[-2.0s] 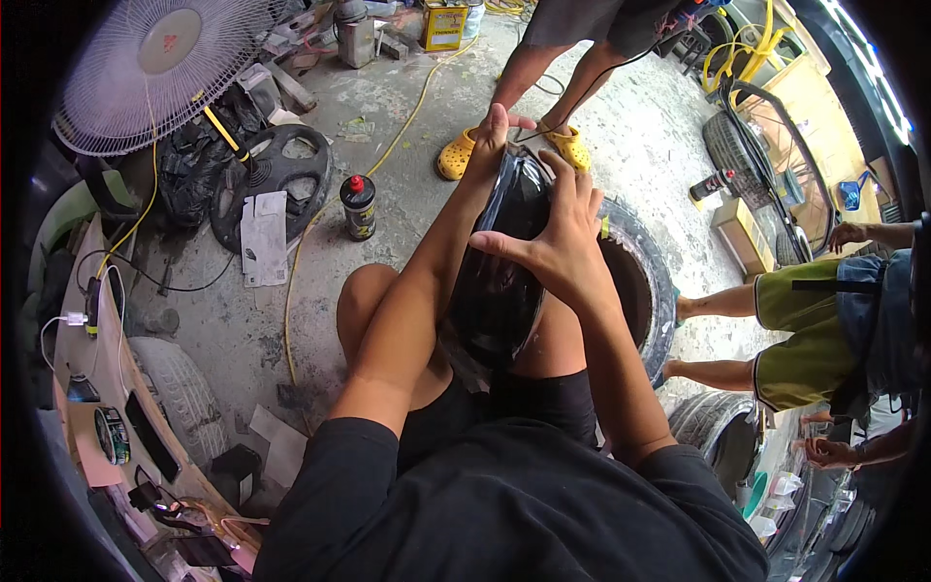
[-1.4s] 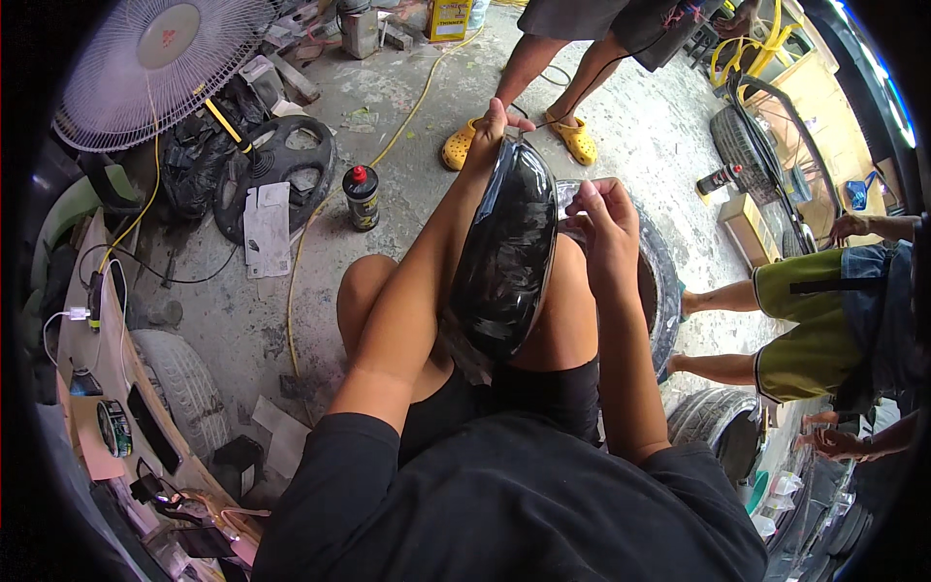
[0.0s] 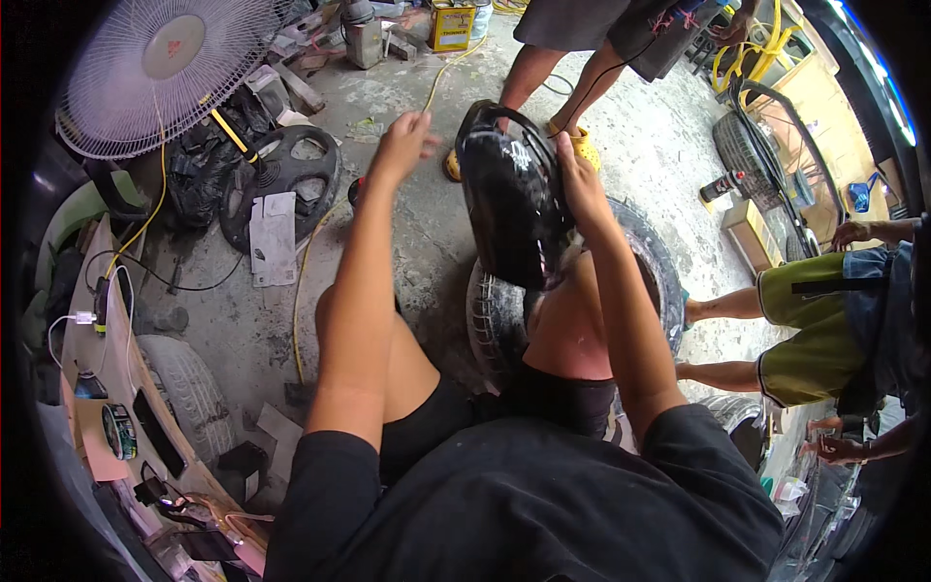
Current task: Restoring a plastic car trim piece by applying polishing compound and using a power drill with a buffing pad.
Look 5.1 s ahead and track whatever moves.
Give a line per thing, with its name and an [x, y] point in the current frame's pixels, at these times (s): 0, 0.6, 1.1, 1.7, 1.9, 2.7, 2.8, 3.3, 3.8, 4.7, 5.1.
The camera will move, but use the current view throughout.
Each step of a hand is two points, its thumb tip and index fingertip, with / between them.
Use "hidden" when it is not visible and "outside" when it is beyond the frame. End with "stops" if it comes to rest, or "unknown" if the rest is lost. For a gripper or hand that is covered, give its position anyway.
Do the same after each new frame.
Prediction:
glossy black plastic mirror cover trim: [516, 196] [548, 196] [547, 200] [549, 203] [546, 203] [525, 189] [509, 185] [475, 177] [465, 182] [574, 132] [682, 126]
left hand: [414, 102]/[426, 114] [431, 179]/[418, 188] [448, 191]/[434, 198] [442, 193]/[431, 200] [445, 194]/[432, 200] [475, 158]/[444, 154] [476, 139]/[437, 132] [441, 115]/[403, 108] [384, 107]/[374, 119] [443, 135]/[440, 145] [462, 151]/[455, 157]
right hand: [564, 135]/[548, 174] [542, 174]/[556, 177] [525, 195]/[536, 191] [525, 192]/[537, 188] [525, 189]/[539, 187] [518, 152]/[535, 161] [499, 144]/[515, 157] [483, 129]/[488, 150] [485, 137]/[489, 156] [574, 113]/[554, 119] [700, 122]/[687, 111]

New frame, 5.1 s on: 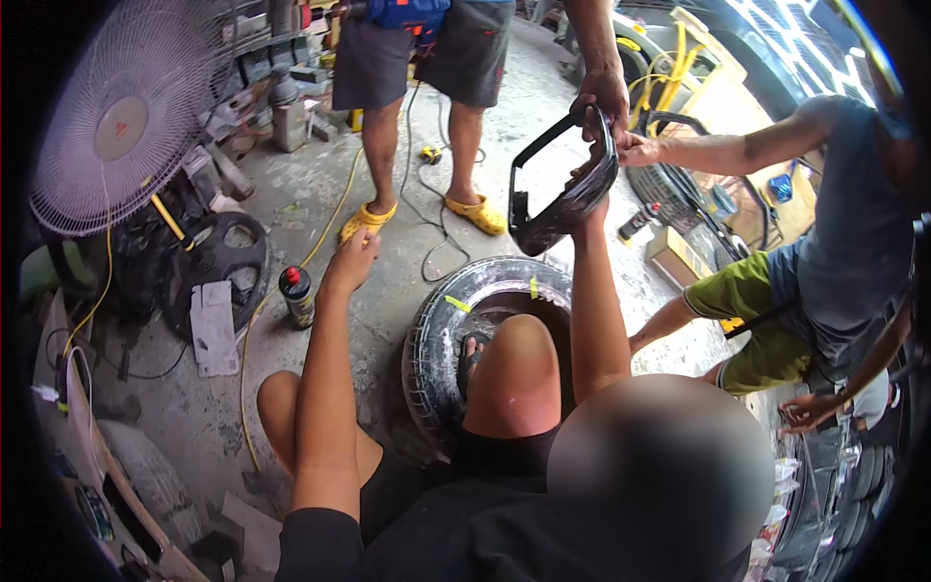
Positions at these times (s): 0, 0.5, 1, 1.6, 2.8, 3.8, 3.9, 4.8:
glossy black plastic mirror cover trim: [567, 186] [761, 155] [866, 195] [866, 195] [866, 195] [866, 195] [866, 195] [623, 226]
left hand: [376, 237]/[371, 244] [398, 250]/[393, 258] [429, 211]/[471, 211] [417, 196]/[484, 200] [468, 212]/[501, 209] [474, 215]/[466, 263] [476, 218]/[468, 268] [510, 270]/[501, 228]
right hand: [599, 171]/[585, 162] [775, 209]/[775, 198] [439, 211]/[447, 200] [500, 143]/[479, 165] [569, 176]/[535, 184] [678, 288]/[668, 284] [703, 296]/[694, 286] [649, 227]/[642, 225]

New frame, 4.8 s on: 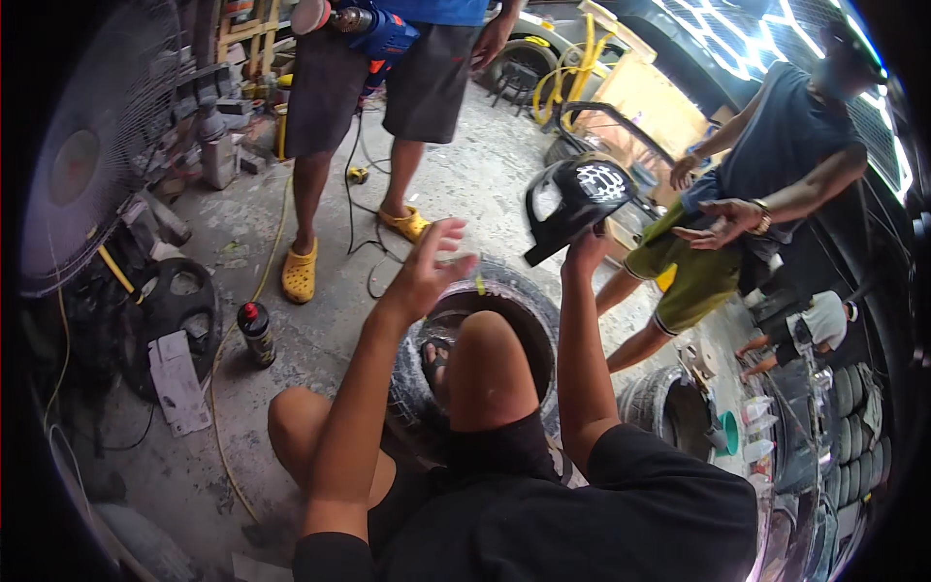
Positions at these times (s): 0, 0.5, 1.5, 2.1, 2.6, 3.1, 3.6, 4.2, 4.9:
glossy black plastic mirror cover trim: [577, 204] [384, 197] [412, 254] [389, 281] [411, 296] [396, 297] [391, 299] [388, 301] [403, 281]
left hand: [471, 264]/[453, 228] [345, 250]/[323, 227] [365, 284]/[349, 251] [346, 298]/[326, 264] [361, 316]/[336, 280] [345, 313]/[322, 275] [349, 310]/[325, 277] [347, 311]/[322, 279] [369, 308]/[347, 292]
right hand: [584, 207]/[577, 207] [434, 190]/[450, 172] [447, 209]/[431, 225] unknown

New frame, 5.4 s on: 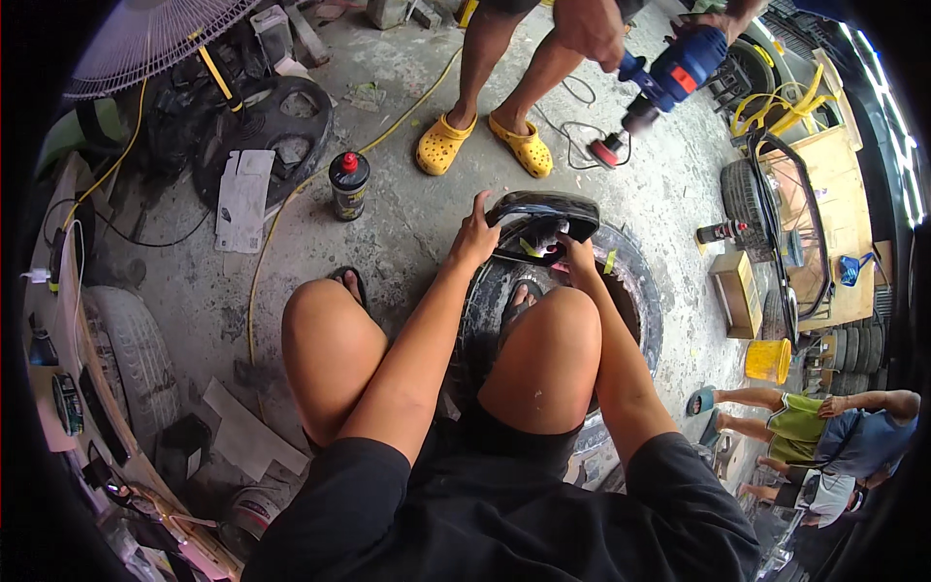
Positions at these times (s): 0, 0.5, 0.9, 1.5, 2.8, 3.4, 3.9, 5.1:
left hand: [492, 224]/[485, 192] [487, 223]/[471, 197] [500, 202]/[487, 199] [498, 196]/[491, 207] [508, 179]/[502, 183] stops
right hand: [555, 231]/[559, 227] [547, 237]/[558, 224] [553, 238]/[572, 232] [573, 225]/[580, 213] [570, 238]/[578, 223] [565, 249]/[569, 227] stops

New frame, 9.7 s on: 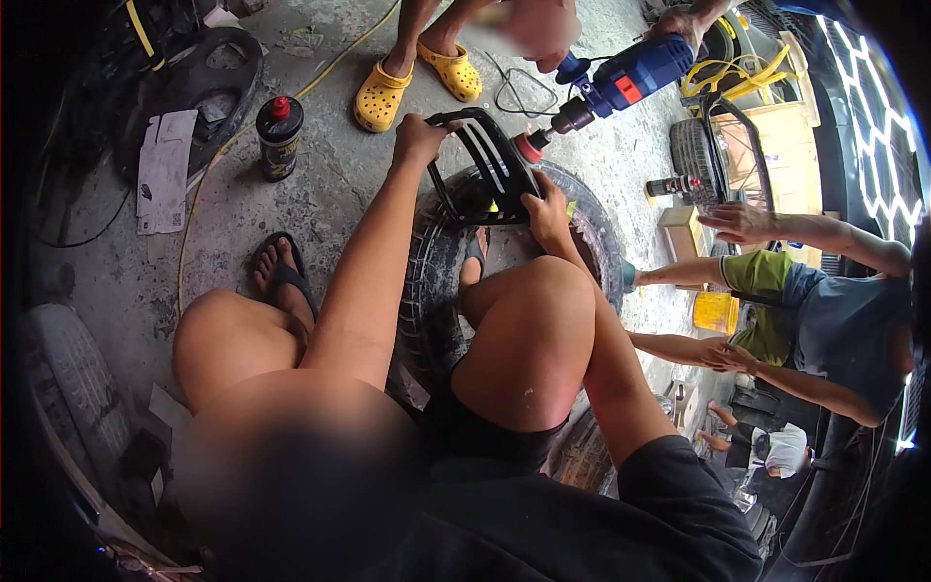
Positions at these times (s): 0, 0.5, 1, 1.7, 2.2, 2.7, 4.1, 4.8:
right hand: [523, 197]/[530, 170] [515, 198]/[525, 171] [491, 207]/[527, 179] [495, 214]/[489, 234] [496, 217]/[486, 228] [499, 216]/[490, 226] [513, 213]/[499, 229] [515, 215]/[500, 222]

